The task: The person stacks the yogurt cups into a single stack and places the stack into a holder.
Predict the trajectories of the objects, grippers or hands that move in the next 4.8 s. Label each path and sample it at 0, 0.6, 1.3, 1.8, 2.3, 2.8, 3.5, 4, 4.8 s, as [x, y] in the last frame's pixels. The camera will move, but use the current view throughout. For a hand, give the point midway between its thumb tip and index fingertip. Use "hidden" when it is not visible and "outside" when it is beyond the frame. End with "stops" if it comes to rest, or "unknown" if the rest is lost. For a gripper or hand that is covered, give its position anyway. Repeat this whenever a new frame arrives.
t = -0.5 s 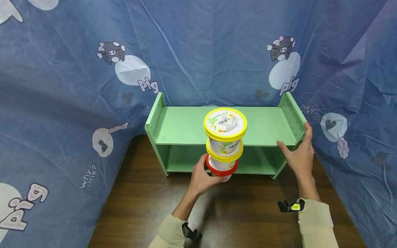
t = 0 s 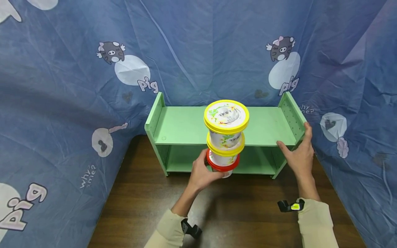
stack of three yogurt cups: [225, 143] [225, 136] [223, 124] [225, 117] [225, 110] [226, 106] [228, 101] stops
left hand: [219, 158] [219, 152] [216, 142] [218, 137] [219, 131] [220, 127] [221, 123] stops

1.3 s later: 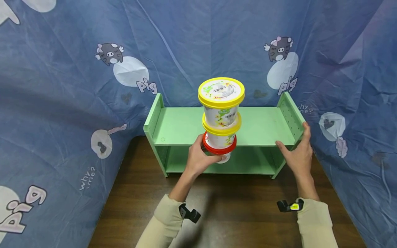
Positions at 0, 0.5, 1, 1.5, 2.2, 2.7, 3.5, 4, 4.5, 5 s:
stack of three yogurt cups: [221, 125] [224, 118] [224, 111] [225, 106] [227, 102] stops
left hand: [216, 143] [217, 138] [218, 132] [219, 128] [220, 124] [220, 122] [220, 122] [219, 121] [217, 120] [216, 121]

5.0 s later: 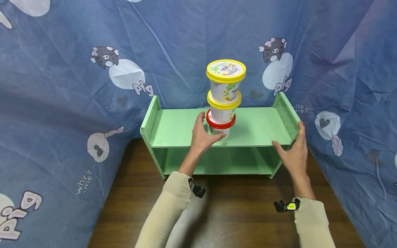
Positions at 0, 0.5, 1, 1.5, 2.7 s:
left hand: [212, 122] [209, 124] [205, 128] [202, 134] [194, 155]
right hand: [281, 131] [281, 131] [276, 132] [272, 137] [255, 155]

